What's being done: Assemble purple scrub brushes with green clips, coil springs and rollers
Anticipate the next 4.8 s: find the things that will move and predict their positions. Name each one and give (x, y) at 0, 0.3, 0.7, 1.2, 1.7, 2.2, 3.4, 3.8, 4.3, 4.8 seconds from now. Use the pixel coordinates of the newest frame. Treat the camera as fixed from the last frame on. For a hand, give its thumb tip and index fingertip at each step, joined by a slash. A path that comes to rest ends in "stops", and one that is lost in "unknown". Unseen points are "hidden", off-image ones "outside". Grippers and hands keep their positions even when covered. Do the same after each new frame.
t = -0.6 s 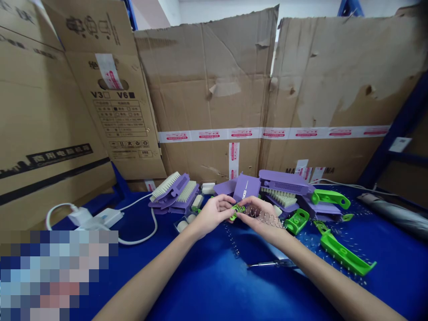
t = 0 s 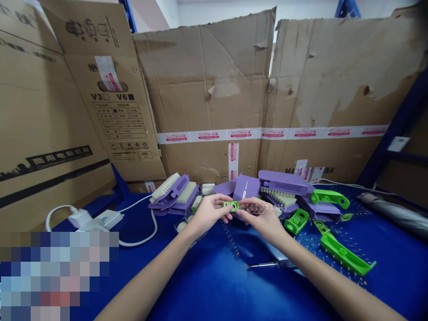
metal coil spring: (259, 209) (261, 211) (259, 212) (258, 211) (255, 216) (257, 210) (248, 210) (255, 215) stops

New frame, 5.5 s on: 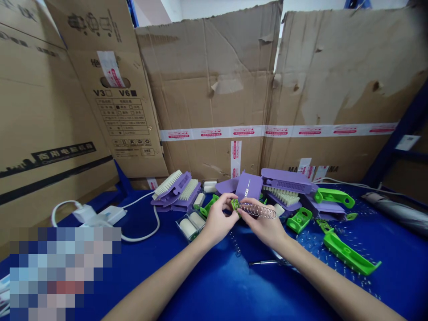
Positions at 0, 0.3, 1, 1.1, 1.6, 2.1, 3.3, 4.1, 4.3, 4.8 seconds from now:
metal coil spring: (257, 210) (259, 210) (259, 205) (259, 205) (256, 208) (256, 207) (258, 213) (256, 211) (257, 203) (255, 202)

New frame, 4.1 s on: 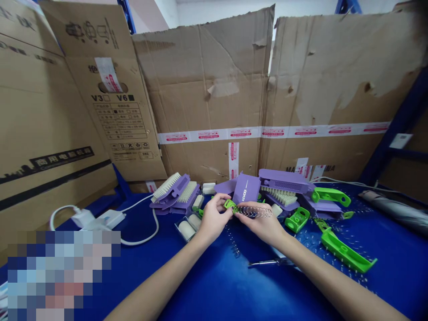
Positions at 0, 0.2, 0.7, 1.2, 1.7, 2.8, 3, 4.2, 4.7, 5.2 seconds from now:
small green clip: (230, 206) (232, 207) (232, 207) (232, 205) (231, 207) (234, 205) (234, 205) (237, 213) (238, 221) (237, 223)
metal coil spring: (253, 211) (255, 204) (253, 203) (256, 203) (253, 216) (256, 212) (256, 212) (254, 213) (248, 207) (249, 212)
left hand: (235, 209)/(232, 200) (236, 208)/(234, 198) (237, 209)/(235, 198) (235, 210)/(233, 195) (232, 212)/(234, 196) (234, 212)/(236, 195) (234, 212)/(236, 194) (237, 217)/(241, 200) (238, 220)/(240, 203) (239, 223)/(242, 205)
right hand: (239, 212)/(235, 210) (240, 209)/(239, 204) (240, 208)/(240, 206) (239, 209)/(239, 206) (238, 214)/(238, 208) (238, 211)/(240, 207) (238, 211)/(240, 206) (239, 214)/(236, 209) (236, 212)/(237, 213) (240, 224)/(238, 217)

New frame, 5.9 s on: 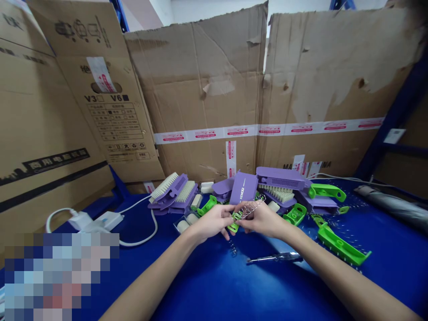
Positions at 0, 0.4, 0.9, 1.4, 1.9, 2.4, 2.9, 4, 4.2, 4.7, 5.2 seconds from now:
small green clip: (233, 223) (233, 224) (233, 224) (233, 212) (234, 214) (226, 208) (198, 187) (213, 200) (216, 203) (227, 207) (231, 198)
metal coil spring: (249, 210) (248, 210) (245, 211) (238, 197) (246, 191) (235, 183) (208, 162) (220, 190) (227, 193) hidden hidden
purple scrub brush body: (243, 188) (243, 188) (243, 188) (243, 188) (243, 188) (243, 193) (232, 198) (240, 188) (237, 190) (235, 195) (234, 195)
left hand: (242, 222)/(248, 210) (234, 227)/(246, 211) (239, 225)/(246, 214) (241, 218)/(237, 202) (244, 218)/(239, 208) (234, 207)/(231, 202) (205, 186)/(194, 177) (197, 198)/(204, 188) (210, 199)/(220, 188) (220, 208)/(226, 196) (225, 203)/(230, 194)
right hand: (238, 222)/(235, 218) (238, 222)/(234, 220) (236, 222)/(234, 223) (234, 214)/(231, 205) (238, 201)/(242, 206) (247, 196)/(256, 183) (241, 208)/(241, 193) (257, 195)/(251, 184) (255, 197)/(248, 187) (250, 203)/(241, 193) (245, 204)/(241, 192)

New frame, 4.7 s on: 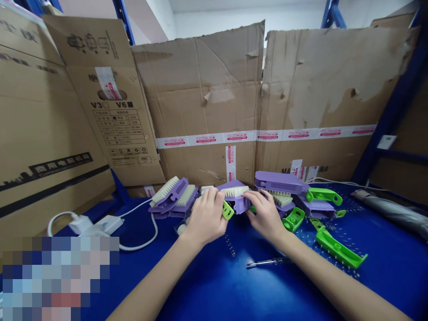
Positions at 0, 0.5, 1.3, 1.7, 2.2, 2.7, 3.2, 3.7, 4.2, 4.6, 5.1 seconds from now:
small green clip: (227, 210) (232, 202) (229, 198) (228, 199) (229, 195) (227, 193) stops
purple scrub brush body: (235, 199) (234, 199) (230, 200) (229, 202) (230, 202) (228, 213) (227, 209) stops
left hand: (221, 212)/(226, 199) (225, 207)/(230, 198) (233, 215)/(235, 199) (236, 215)/(238, 200) (232, 211)/(234, 196) (232, 208)/(229, 201) (228, 203)/(223, 185) (229, 204)/(219, 189) stops
right hand: (250, 207)/(241, 196) (245, 207)/(241, 196) (241, 211)/(241, 197) (241, 213)/(238, 199) (239, 213)/(239, 198) (234, 218)/(233, 202) (255, 194)/(253, 193) (250, 200)/(250, 201) (264, 188)/(267, 195) (264, 189)/(267, 195) (254, 194)/(258, 196)

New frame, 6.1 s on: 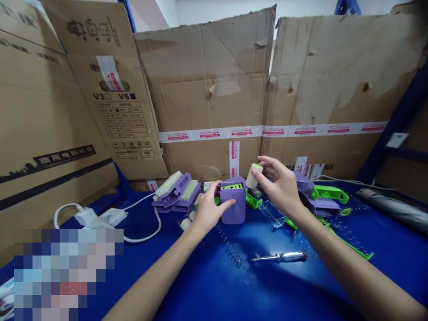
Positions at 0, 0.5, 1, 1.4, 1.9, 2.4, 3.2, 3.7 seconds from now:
cream roller with green end: (254, 176) (232, 177) (232, 183) (233, 183) (235, 182) (236, 179) (238, 175) (239, 177)
left hand: (235, 200)/(225, 183) (236, 202)/(226, 184) (238, 201)/(228, 186) (238, 202)/(227, 186) (239, 203)/(230, 187) (238, 203)/(229, 188) (238, 201)/(231, 184) (239, 199)/(234, 187)
right hand: (254, 171)/(255, 159) (229, 180)/(222, 171) (231, 184)/(222, 180) (231, 183)/(223, 181) (231, 183)/(223, 182) (228, 177)/(224, 179) (231, 172)/(228, 170) (233, 174)/(227, 172)

